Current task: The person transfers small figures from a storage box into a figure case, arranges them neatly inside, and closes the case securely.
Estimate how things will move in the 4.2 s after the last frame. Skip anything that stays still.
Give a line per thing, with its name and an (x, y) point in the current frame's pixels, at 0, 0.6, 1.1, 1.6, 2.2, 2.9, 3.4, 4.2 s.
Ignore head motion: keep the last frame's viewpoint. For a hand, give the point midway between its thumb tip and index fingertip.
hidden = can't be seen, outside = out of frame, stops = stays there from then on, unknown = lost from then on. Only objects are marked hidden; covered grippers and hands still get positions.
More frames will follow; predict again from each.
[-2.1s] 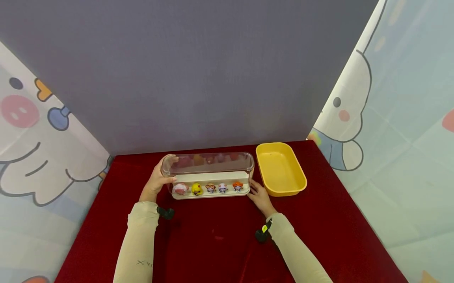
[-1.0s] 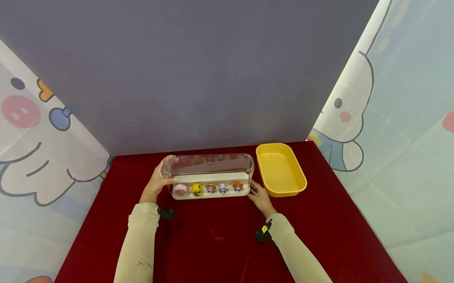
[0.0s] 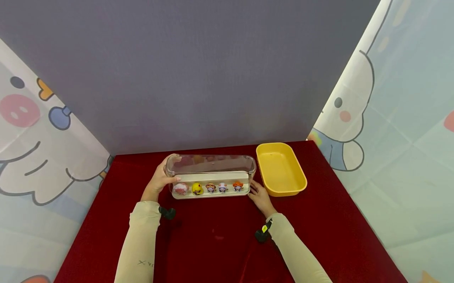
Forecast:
clear plastic case lid: (211, 169) (211, 169) (210, 170) (210, 171) (209, 172) (209, 175) stops
left hand: (175, 169) (175, 170) (174, 172) (175, 172) (174, 174) (174, 176) stops

